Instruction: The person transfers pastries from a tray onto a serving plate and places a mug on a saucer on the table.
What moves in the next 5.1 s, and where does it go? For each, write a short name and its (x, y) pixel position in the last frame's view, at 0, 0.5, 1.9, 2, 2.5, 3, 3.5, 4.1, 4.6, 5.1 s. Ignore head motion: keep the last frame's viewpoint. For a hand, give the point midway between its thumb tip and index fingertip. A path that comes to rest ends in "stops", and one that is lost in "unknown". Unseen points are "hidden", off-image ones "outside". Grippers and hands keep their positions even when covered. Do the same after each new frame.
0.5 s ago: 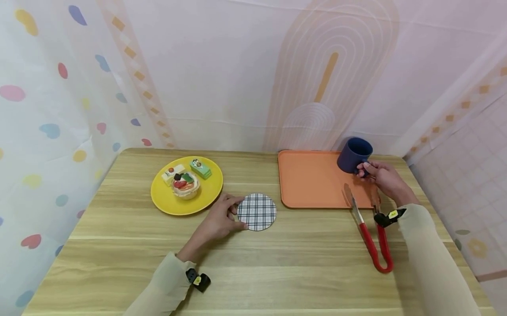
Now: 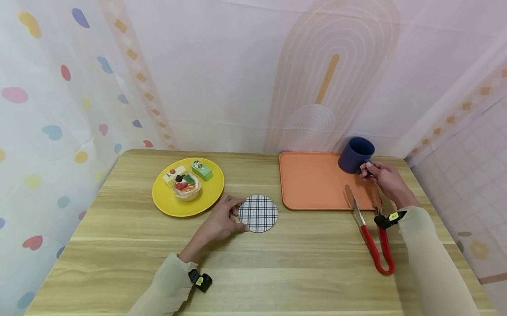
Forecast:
dark blue mug: (356, 154) (359, 152) (351, 154) (349, 154) (342, 155) (333, 159) (324, 162) (310, 166) (298, 171) (288, 176)
right hand: (350, 166) (352, 163) (347, 167) (345, 168) (339, 170) (330, 174) (322, 178) (311, 184) (299, 189) (289, 194)

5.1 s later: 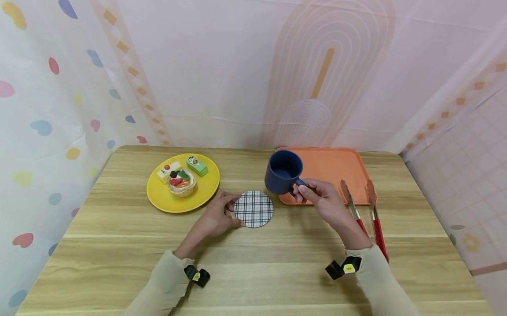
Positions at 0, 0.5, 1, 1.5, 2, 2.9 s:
dark blue mug: (284, 172) (272, 179) (264, 190) (257, 197) stops
left hand: (231, 208) (232, 208) (232, 208) (232, 208) (231, 208) (218, 195)
right hand: (284, 190) (273, 196) (265, 205) (258, 213) (257, 215) (288, 198)

